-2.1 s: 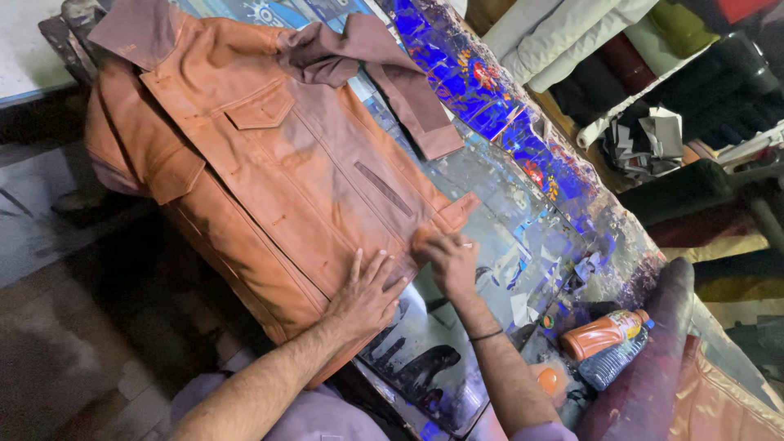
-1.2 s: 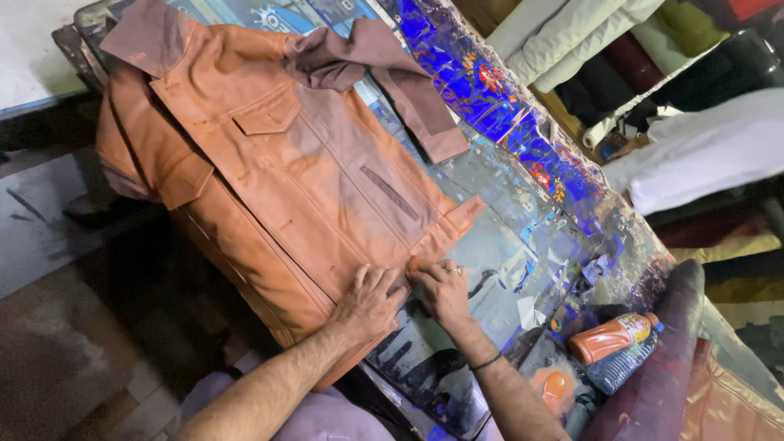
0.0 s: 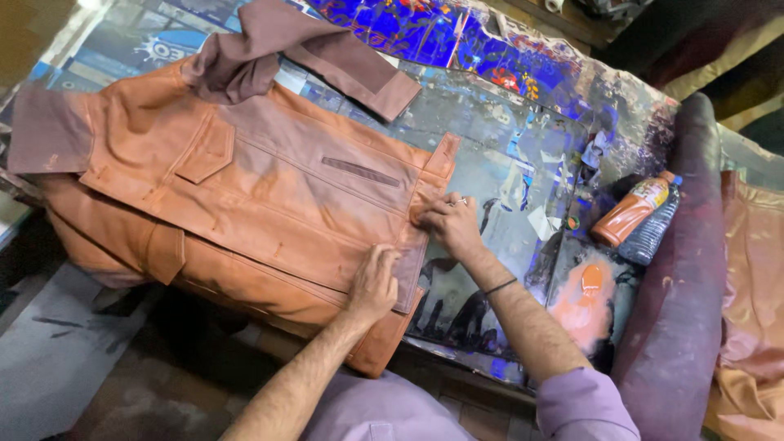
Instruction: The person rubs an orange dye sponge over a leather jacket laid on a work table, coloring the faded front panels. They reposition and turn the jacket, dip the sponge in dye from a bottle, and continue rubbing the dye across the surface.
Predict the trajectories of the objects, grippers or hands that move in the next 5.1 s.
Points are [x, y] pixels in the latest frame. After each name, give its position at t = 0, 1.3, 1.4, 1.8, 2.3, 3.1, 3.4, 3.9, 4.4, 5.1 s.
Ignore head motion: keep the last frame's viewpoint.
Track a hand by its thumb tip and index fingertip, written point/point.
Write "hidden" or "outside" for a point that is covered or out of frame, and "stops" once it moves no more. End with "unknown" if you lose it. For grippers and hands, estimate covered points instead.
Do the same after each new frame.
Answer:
small orange dye sponge: [419, 209] [562, 329] [577, 338] [591, 323] [569, 333] [414, 264] [425, 215] [425, 199] [416, 224] [417, 222]
left hand: [391, 275]/[399, 252] [374, 316]/[382, 296] [374, 314]/[383, 295] [375, 310]/[384, 292] [375, 306]/[384, 291] [369, 307]/[378, 290] stops
right hand: [423, 234]/[415, 224] [554, 330]/[560, 322] [575, 336]/[579, 329] [582, 317]/[585, 310] [568, 338]/[574, 333] [417, 280]/[407, 275] [415, 236]/[411, 230] [414, 226]/[410, 220] [414, 237]/[409, 232] [416, 239]/[411, 228]

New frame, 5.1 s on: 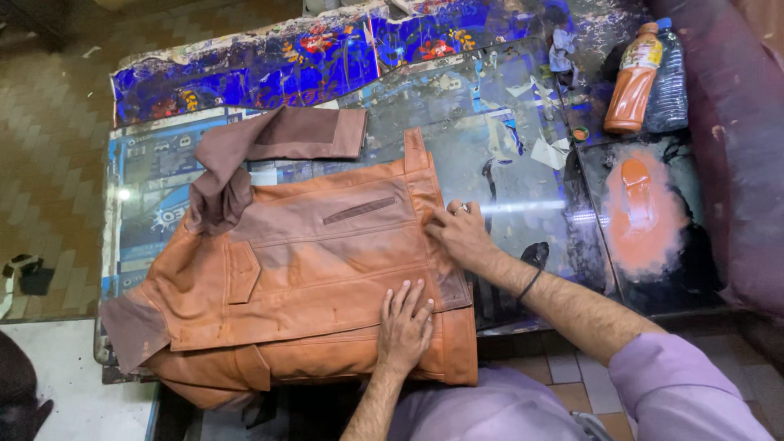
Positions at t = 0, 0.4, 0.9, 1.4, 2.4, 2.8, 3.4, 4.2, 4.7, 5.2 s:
small orange dye sponge: [431, 220] [424, 213] [411, 177] [429, 218] [427, 209] [431, 243] [464, 223] [456, 277] [449, 289] [437, 291]
left hand: [430, 319]/[431, 301] [428, 320]/[430, 301] [428, 319]/[428, 301] [430, 317]/[430, 299] [424, 299]/[421, 283] [425, 305]/[425, 282] [429, 308]/[427, 293] [430, 307]/[429, 293] [429, 308]/[429, 293] [419, 310]/[424, 291]
right hand: [440, 236]/[430, 229] [434, 228]/[422, 223] [418, 194]/[409, 188] [446, 223]/[428, 221] [417, 209]/[408, 207] [414, 238]/[412, 235] [474, 236]/[469, 220] [478, 283]/[457, 287] [469, 289]/[451, 291] [455, 297]/[436, 296]

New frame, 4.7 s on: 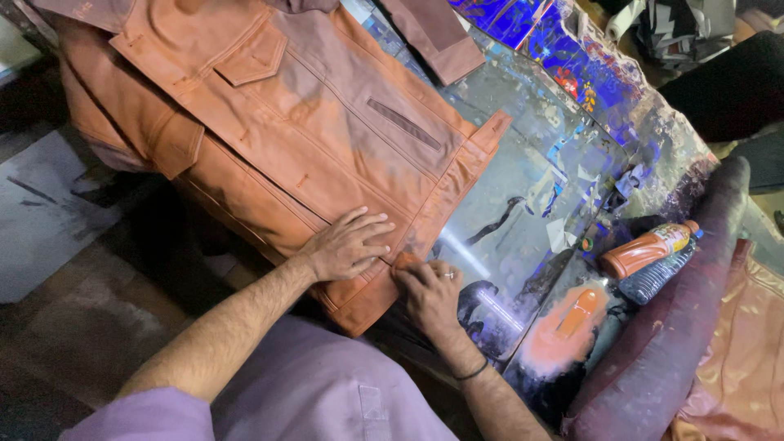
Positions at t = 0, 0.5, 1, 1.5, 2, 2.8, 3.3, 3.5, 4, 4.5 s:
small orange dye sponge: [404, 263] [396, 256] [403, 261] [417, 258] [423, 229] [406, 259] [434, 235] [406, 270] [401, 270] [411, 289]
left hand: [373, 261]/[385, 251] [364, 255]/[383, 246] [362, 254]/[378, 245] [360, 256]/[377, 249] [362, 257]/[377, 249] [360, 257]/[375, 249] [362, 260]/[377, 251] [363, 263]/[377, 254] [368, 273]/[382, 261] [366, 292]/[385, 275]
right hand: [419, 279]/[406, 267] [404, 274]/[393, 259] [403, 284]/[394, 269] [418, 276]/[411, 266] [419, 246]/[414, 237] [413, 272]/[405, 260] [431, 249]/[425, 241] [417, 283]/[405, 271] [404, 290]/[399, 275] [412, 305]/[410, 293]

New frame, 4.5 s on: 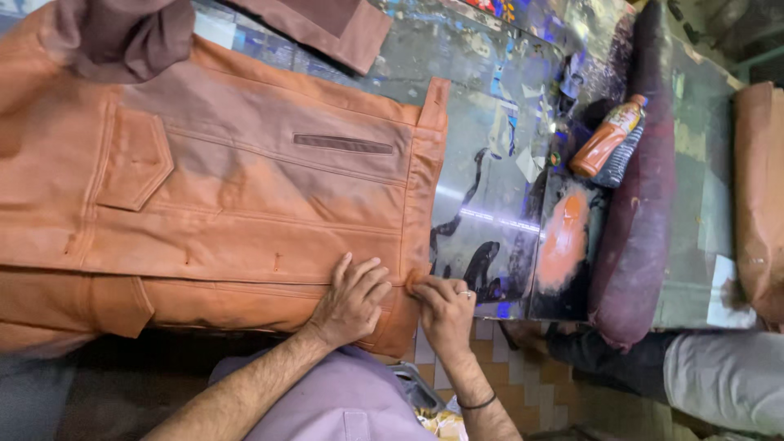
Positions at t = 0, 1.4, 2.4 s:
small orange dye sponge: [416, 281] [469, 236] [543, 262]
left hand: [377, 304]/[387, 282] [378, 320]/[391, 295] [187, 245]/[181, 212]
right hand: [424, 293]/[418, 285] [465, 252]/[467, 241] [545, 261]/[549, 257]

